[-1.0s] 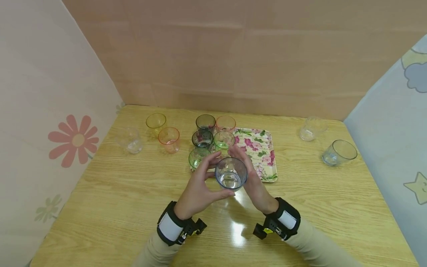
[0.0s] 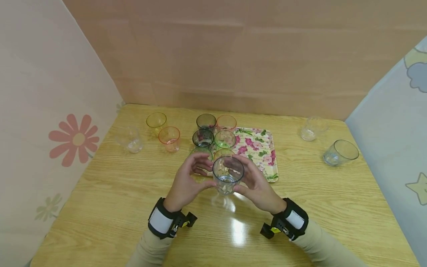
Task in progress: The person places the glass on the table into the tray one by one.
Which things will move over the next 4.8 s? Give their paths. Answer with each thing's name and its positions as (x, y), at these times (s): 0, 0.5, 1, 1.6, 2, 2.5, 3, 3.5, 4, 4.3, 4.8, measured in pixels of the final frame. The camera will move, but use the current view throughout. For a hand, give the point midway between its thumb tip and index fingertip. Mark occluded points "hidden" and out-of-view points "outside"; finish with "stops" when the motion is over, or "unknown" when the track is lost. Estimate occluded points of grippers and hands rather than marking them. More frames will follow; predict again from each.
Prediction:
blue tinted glass: (228, 174) (237, 165) (255, 146) (253, 128) (252, 126) (248, 127) stops
left hand: (216, 168) (182, 156) (191, 166) stops
right hand: (235, 172) (246, 162) (266, 142) (261, 125) (260, 123) (254, 126) (252, 127) (252, 127) (262, 120) (271, 115) (272, 146)

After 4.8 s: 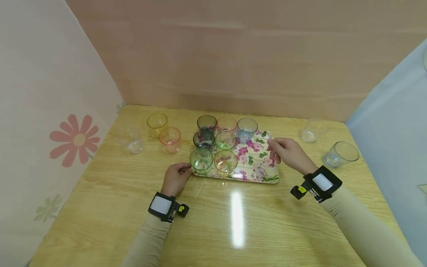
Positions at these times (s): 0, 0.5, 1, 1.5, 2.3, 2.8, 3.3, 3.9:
left hand: (194, 169) (194, 169) (194, 169) (194, 169) (185, 162) (162, 140) (167, 137) (169, 137)
right hand: (273, 147) (284, 174) (281, 184) stops

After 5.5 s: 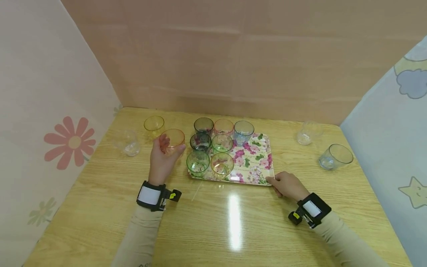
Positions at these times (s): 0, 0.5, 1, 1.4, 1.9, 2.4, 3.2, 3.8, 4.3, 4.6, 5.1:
pink tinted glass: (172, 141) (175, 142) (197, 149) (226, 167) (240, 176) (240, 172) (240, 167) (251, 160) (253, 151) (249, 149) (245, 150)
left hand: (176, 140) (179, 140) (200, 149) (230, 172) (244, 181) (233, 172) (199, 154) (184, 162) (191, 169) stops
right hand: (276, 187) (276, 184) (280, 154) (272, 141) (260, 144) (250, 156) (242, 165) (258, 157) (258, 148) (254, 148) (249, 150)

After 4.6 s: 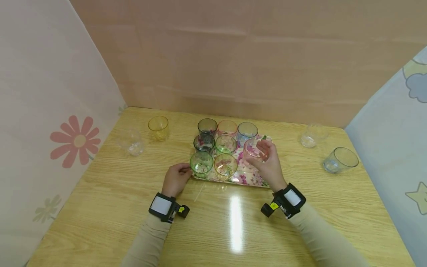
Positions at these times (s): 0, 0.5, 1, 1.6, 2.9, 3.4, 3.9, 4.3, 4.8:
right hand: (258, 149) (253, 152) (251, 151) (251, 150) (257, 147) (273, 151) (279, 172) (281, 187) (280, 188)

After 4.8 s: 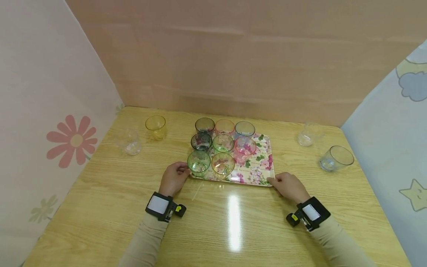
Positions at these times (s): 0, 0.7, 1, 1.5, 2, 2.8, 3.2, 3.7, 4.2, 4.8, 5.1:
clear colorless glass: (129, 142) (129, 142) (129, 142) (129, 142) (129, 142) (128, 142) (130, 143) (139, 147) (156, 155) (212, 180) (232, 192)
left hand: (191, 169) (179, 151) (154, 133) (106, 130) (120, 139) (128, 140) (129, 140) (143, 144) (160, 155) (217, 183) (238, 195)
right hand: (277, 186) (277, 186) (277, 187) (278, 186) (277, 187) (277, 186) (278, 186) (277, 186) (283, 169) (275, 154) (263, 156)

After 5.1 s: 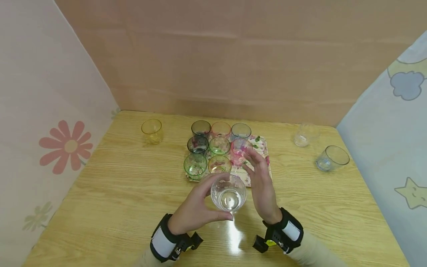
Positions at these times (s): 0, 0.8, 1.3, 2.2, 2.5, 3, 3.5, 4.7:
clear colorless glass: (229, 194) (234, 191) (231, 190) (247, 177) (251, 173) (251, 171) (248, 170) (242, 170)
left hand: (235, 197) (228, 191) (223, 189) (175, 157) (180, 165) (188, 173) stops
right hand: (259, 157) (243, 178) (235, 186) (252, 179) (256, 175) (255, 174) (251, 173) (245, 173)

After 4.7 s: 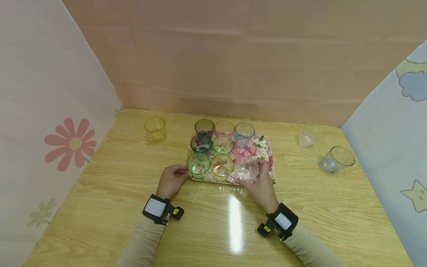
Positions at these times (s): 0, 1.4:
right hand: (248, 173) (281, 184)

